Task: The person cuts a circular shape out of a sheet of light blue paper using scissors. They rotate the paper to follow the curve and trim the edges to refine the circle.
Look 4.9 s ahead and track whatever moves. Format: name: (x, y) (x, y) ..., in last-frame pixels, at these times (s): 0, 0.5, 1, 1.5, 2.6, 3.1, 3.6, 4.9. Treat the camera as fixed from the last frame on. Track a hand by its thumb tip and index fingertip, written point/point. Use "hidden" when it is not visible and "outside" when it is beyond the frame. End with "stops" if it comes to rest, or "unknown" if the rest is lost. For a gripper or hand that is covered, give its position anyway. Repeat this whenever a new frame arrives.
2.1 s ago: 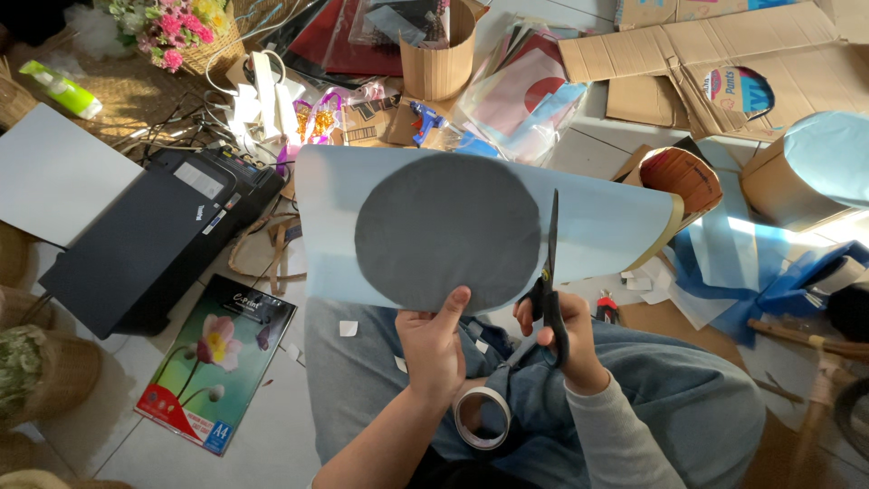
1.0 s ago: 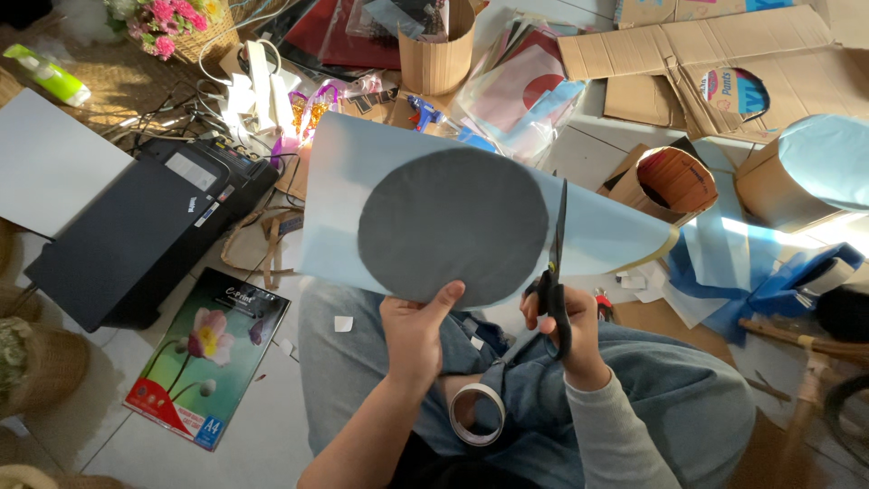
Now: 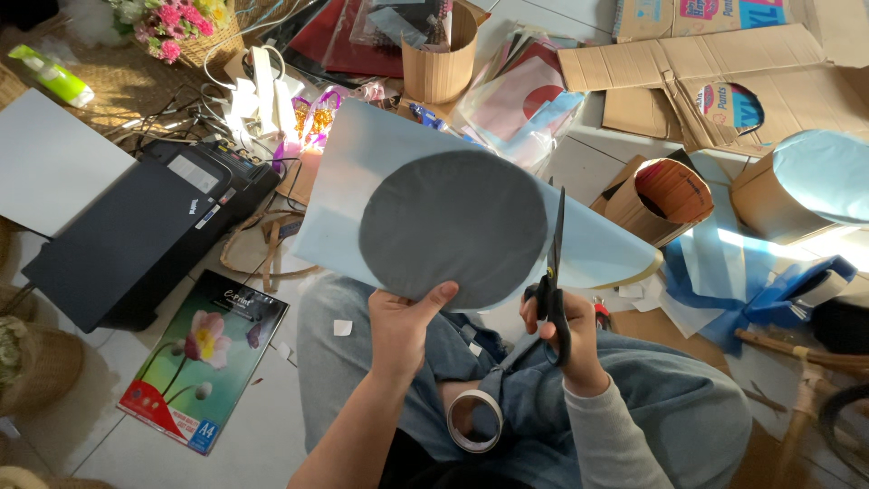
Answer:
cardboard disc covered in light blue paper: (454, 230) (448, 230) (439, 231) (442, 237) (439, 244) (461, 265) (507, 267) (430, 232)
black-handled scissors: (553, 274) (548, 276) (542, 278) (545, 277) (541, 277) (622, 256) (663, 263) (525, 274)
left hand: (456, 286)/(437, 259) (447, 286)/(429, 259) (437, 284)/(419, 257) (438, 289)/(416, 259) (436, 292)/(418, 273) (437, 312)/(426, 291) (469, 291)/(451, 270) (430, 283)/(411, 257)
right hand: (539, 335)/(526, 323) (536, 335)/(527, 327) (532, 333)/(523, 332) (533, 334)/(527, 333) (534, 332)/(526, 332) (606, 312)/(571, 309) (569, 276)/(596, 277) (516, 350)/(510, 324)

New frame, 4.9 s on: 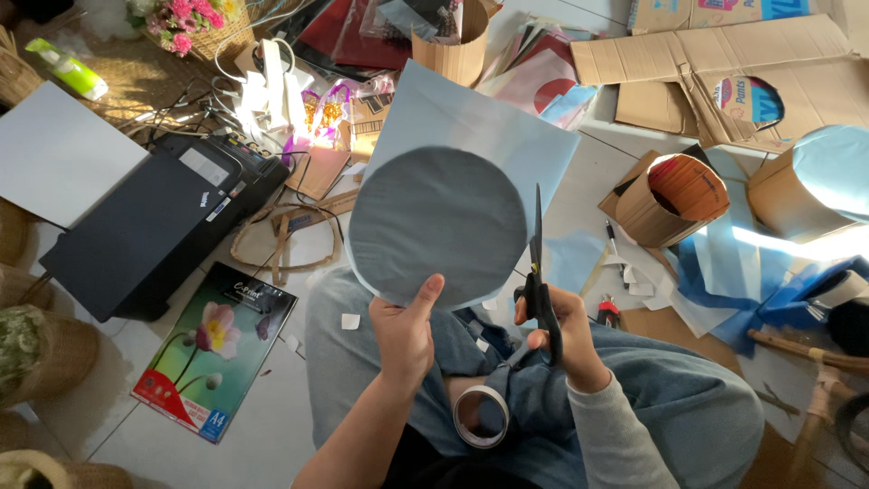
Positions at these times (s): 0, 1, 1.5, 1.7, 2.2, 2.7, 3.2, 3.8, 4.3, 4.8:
left hand: (438, 279)/(419, 252) (436, 278)/(413, 249) (437, 277)/(413, 249) (436, 275)/(414, 249) (439, 279)/(422, 254) (441, 281)/(426, 257) (438, 282)/(425, 259) (440, 288)/(424, 262) (434, 285)/(418, 263) (427, 288)/(413, 269)
right hand: (525, 347)/(519, 321) (520, 337)/(520, 326) (518, 322)/(524, 328) (516, 321)/(529, 330) (531, 328)/(531, 326) stops

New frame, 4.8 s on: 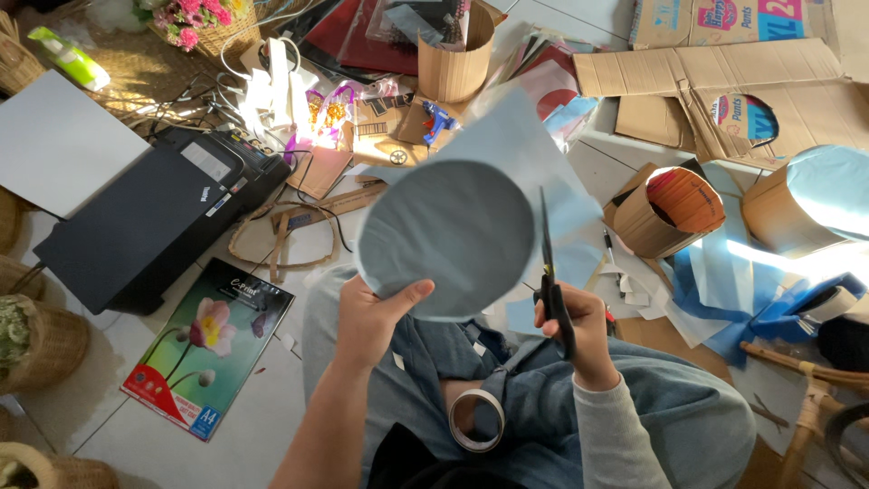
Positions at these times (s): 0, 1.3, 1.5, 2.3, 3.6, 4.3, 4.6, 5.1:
cardboard disc covered in light blue paper: (447, 239) (438, 242) (445, 254) (439, 258) (441, 252) (436, 255) (434, 255) (429, 257)
left hand: (433, 286)/(419, 267) (423, 285)/(408, 271) (423, 297)/(411, 281) (415, 299)/(404, 290) (398, 273)/(382, 284) (390, 276)/(374, 288) (388, 275)/(376, 284) (384, 267)/(372, 282)
right hand: (539, 329)/(537, 327) (532, 327)/(540, 331) (543, 340)/(538, 332) (540, 340)/(539, 333) (543, 344)/(539, 333) (537, 344)/(540, 338) (529, 340)/(543, 340) (537, 349)/(539, 339)

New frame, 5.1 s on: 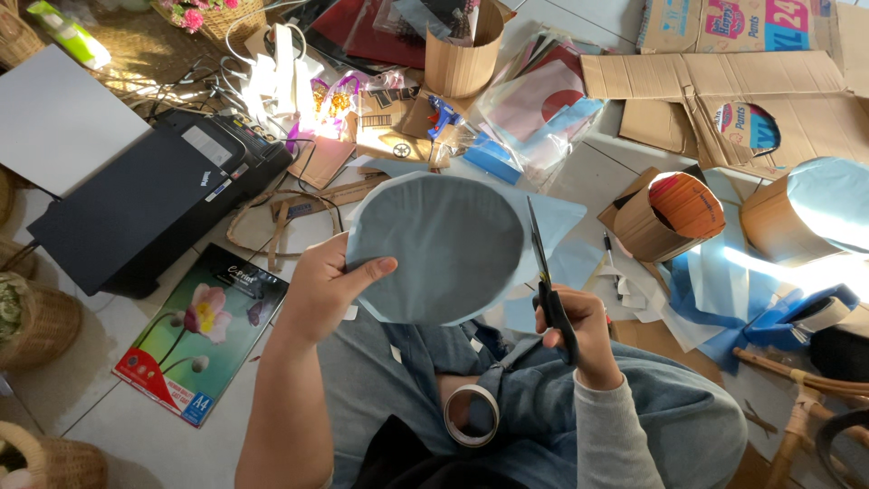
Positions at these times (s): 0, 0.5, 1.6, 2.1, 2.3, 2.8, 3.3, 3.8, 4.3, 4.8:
cardboard disc covered in light blue paper: (436, 249) (432, 242) (427, 242) (425, 233) (424, 234) (421, 231) (388, 201) (427, 226) (444, 225) (450, 232)
black-handled scissors: (545, 276) (540, 275) (540, 276) (540, 276) (539, 277) (536, 276) (522, 287) (525, 282) (542, 275) (553, 275)
left hand: (391, 257)/(378, 271) (387, 247)/(373, 260) (382, 248)/(379, 240) (375, 231)/(372, 217) (374, 228)/(374, 216) (375, 225)/(375, 225) (337, 192)/(331, 215) (378, 217)/(374, 223) (391, 222)/(390, 227) (395, 241)/(395, 254)
right hand: (540, 345)/(541, 335) (538, 341)/(539, 336) (530, 335)/(543, 338) (534, 338)/(541, 339) (536, 340)/(542, 339) (535, 336)/(539, 342) (534, 348)/(530, 343) (536, 349)/(503, 337) (541, 350)/(521, 330) (544, 346)/(530, 326)

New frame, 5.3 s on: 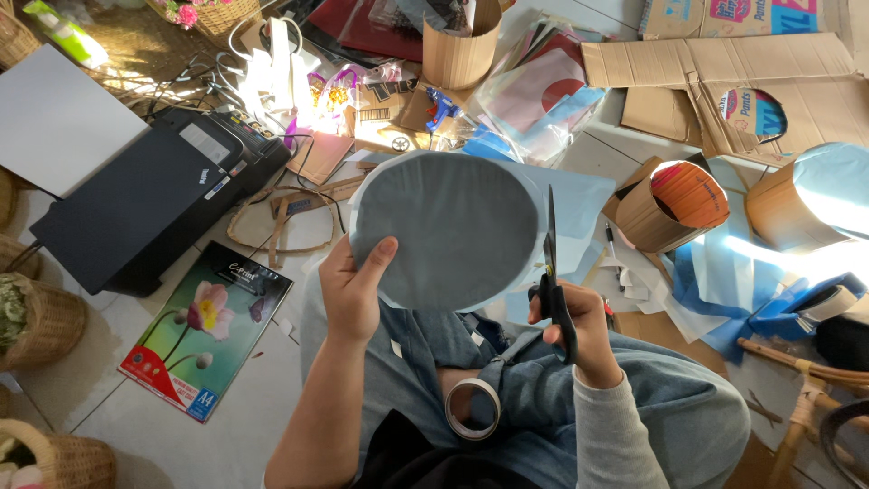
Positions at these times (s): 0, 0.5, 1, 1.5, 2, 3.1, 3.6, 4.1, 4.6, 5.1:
cardboard disc covered in light blue paper: (445, 231) (445, 233) (445, 233) (441, 233) (439, 233) (430, 244) (431, 249) (433, 252) (429, 253) (419, 249)
left hand: (386, 243)/(385, 260) (388, 245)/(388, 260) (386, 249)/(386, 264) (383, 244)/(380, 264) (382, 242)/(375, 267) (374, 237)/(360, 269) (381, 238)/(365, 269) (382, 239)/(365, 267) (380, 236)/(368, 259) (379, 228)/(372, 237)
right hand: (541, 344)/(533, 322) (543, 345)/(535, 324) (542, 342)/(537, 327) (539, 334)/(538, 328) (536, 336)/(541, 329) (537, 337)/(550, 333) (546, 346)/(549, 336) stops

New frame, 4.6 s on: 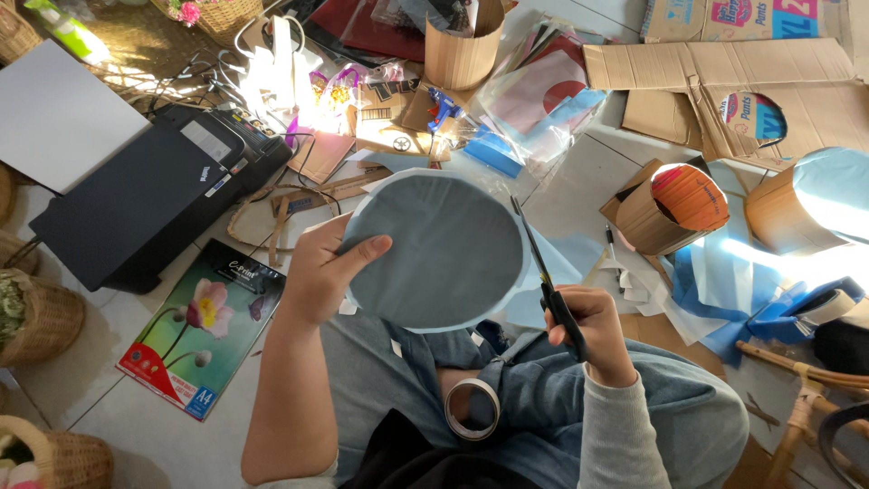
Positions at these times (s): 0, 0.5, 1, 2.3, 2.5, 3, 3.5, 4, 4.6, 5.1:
cardboard disc covered in light blue paper: (433, 251) (424, 247) (503, 258) (532, 243) (556, 225) (508, 251) (504, 284) (516, 262) (468, 226) (471, 253)
black-handled scissors: (546, 277) (544, 278) (640, 250) (648, 244) (669, 255) (624, 247) (608, 257) (628, 258) (528, 257) (512, 273)
left hand: (385, 234)/(373, 256) (384, 225)/(377, 234) (470, 253)/(464, 251) (505, 297)/(514, 305) (484, 288)/(493, 278) (459, 275)/(473, 246) (457, 268)/(453, 227) (450, 257)/(443, 224) (423, 252)/(409, 228) (432, 257)/(417, 223)
right hand: (540, 341)/(553, 337) (535, 337)/(557, 339) (551, 283)/(579, 270) (572, 276)/(594, 273) (586, 266)/(611, 271) (548, 279)/(574, 272) (550, 290)/(573, 279) (557, 277)/(583, 273) (511, 296)/(549, 286) (505, 306)/(543, 295)

